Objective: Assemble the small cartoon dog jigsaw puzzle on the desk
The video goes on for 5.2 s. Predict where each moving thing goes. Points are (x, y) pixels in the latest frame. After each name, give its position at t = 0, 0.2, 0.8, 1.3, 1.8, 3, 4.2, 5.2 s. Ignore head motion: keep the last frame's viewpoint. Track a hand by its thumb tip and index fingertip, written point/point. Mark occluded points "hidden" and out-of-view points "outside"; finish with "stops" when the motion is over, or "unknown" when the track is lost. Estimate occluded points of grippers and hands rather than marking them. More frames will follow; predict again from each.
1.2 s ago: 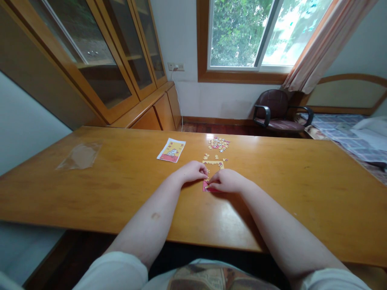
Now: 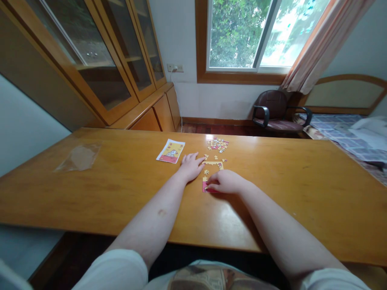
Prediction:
yellow jigsaw piece: hidden hidden (209, 179) (211, 172) (214, 169) (224, 179) stops
left hand: (204, 164)/(204, 158) (199, 161)/(201, 160) (198, 163)/(200, 160) (197, 163)/(199, 162) (198, 163)/(198, 162) (216, 190)/(225, 187) (218, 190)/(226, 186) (188, 162)/(189, 160)
right hand: (210, 187)/(208, 187) (210, 187)/(208, 187) (211, 182)/(208, 181) (214, 172)/(212, 173) (215, 169)/(213, 171) (227, 178)/(227, 179) (225, 181)/(228, 179) (223, 179)/(228, 178)

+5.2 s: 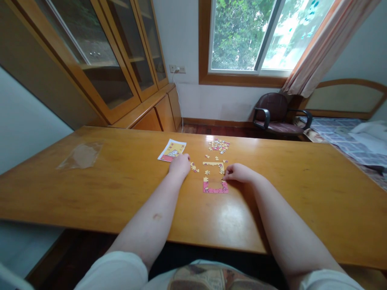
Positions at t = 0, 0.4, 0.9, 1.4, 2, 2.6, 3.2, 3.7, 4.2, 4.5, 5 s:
yellow patterned jigsaw piece: (225, 161) (225, 161) (225, 161) (225, 161) (225, 162) (225, 162) (227, 161) (229, 164) (229, 164) (228, 169) (224, 174)
left hand: (188, 162)/(189, 160) (197, 172)/(198, 169) (195, 171)/(195, 170) (198, 168)/(200, 167) (184, 159)/(187, 157) (189, 162)/(194, 161) (193, 164)/(193, 161) (195, 163)/(196, 159) (224, 190)/(225, 188) (223, 193)/(226, 190) (224, 195)/(227, 190)
right hand: (224, 179)/(228, 178) (222, 175)/(229, 176) (222, 171)/(229, 176) (224, 171)/(223, 168) (225, 165)/(224, 163) (227, 163)/(226, 163) (229, 163)/(227, 161) (230, 163)/(231, 165) (231, 167)/(229, 165) (228, 170)/(231, 169) (224, 174)/(226, 173)

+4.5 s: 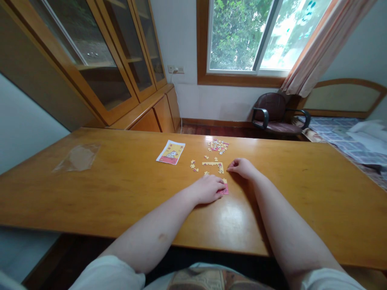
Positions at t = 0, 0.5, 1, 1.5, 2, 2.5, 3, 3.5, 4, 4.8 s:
yellow patterned jigsaw piece: (227, 170) (223, 175) (223, 177) stops
yellow jigsaw piece: (193, 166) (193, 166) (193, 166) (193, 166) (193, 166) (193, 166) (193, 166) (193, 166) (193, 166) (211, 171)
left hand: (223, 195)/(225, 192) (223, 196)/(226, 192) (224, 197)/(226, 192) (224, 197)/(226, 192) (224, 196)/(226, 193) (224, 193)/(226, 193) (218, 184)/(221, 185) (191, 165)/(189, 165) (190, 167)/(190, 166) (209, 174)/(209, 174)
right hand: (227, 171)/(230, 170) (223, 175)/(225, 175) (223, 178)/(224, 178) (224, 178)/(224, 178) (224, 178)/(224, 178) (224, 177)/(225, 177) (224, 171)/(225, 173) (226, 166)/(227, 168) (226, 166)/(226, 168) (217, 172)/(217, 172)

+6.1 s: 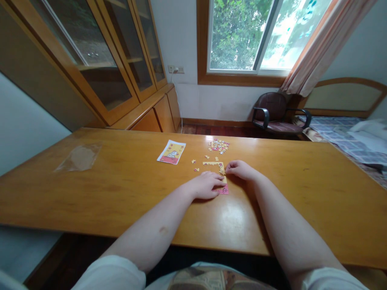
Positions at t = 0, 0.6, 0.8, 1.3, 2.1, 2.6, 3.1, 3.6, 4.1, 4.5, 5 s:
left hand: (219, 193)/(228, 188) (218, 194)/(227, 188) (218, 194)/(226, 188) (218, 193)/(226, 189) (219, 193)/(226, 189) (219, 193)/(225, 189) (220, 193)/(226, 189) (220, 193)/(226, 189) (222, 194)/(227, 193) (206, 168)/(207, 170) (204, 169)/(208, 170)
right hand: (226, 172)/(227, 173) (226, 174)/(227, 174) (226, 174)/(227, 175) (226, 174)/(227, 175) (225, 173)/(227, 174) (225, 174)/(227, 174) (224, 173)/(227, 174) (225, 175)/(227, 174) (226, 175)/(227, 174) (226, 170)/(227, 172) (221, 164)/(218, 156)

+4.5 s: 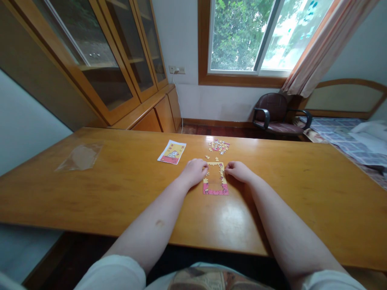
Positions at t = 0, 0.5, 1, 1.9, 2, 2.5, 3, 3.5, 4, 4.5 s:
yellow jigsaw piece: (216, 159) (218, 159) (220, 159) (227, 167) (227, 167) (212, 179) stops
left hand: (206, 169)/(208, 170) (205, 169)/(208, 170) (205, 173)/(210, 175) (195, 159)/(198, 159) (195, 159)/(199, 159) (195, 160)/(197, 159) (190, 161)/(194, 156) (192, 162)/(195, 161) (196, 165)/(197, 164) (197, 168)/(198, 166)
right hand: (226, 170)/(227, 172) (221, 164)/(218, 156) (224, 161)/(220, 156) (228, 166)/(231, 166) (228, 166)/(230, 166) (214, 179)/(212, 178) (215, 175)/(213, 176) stops

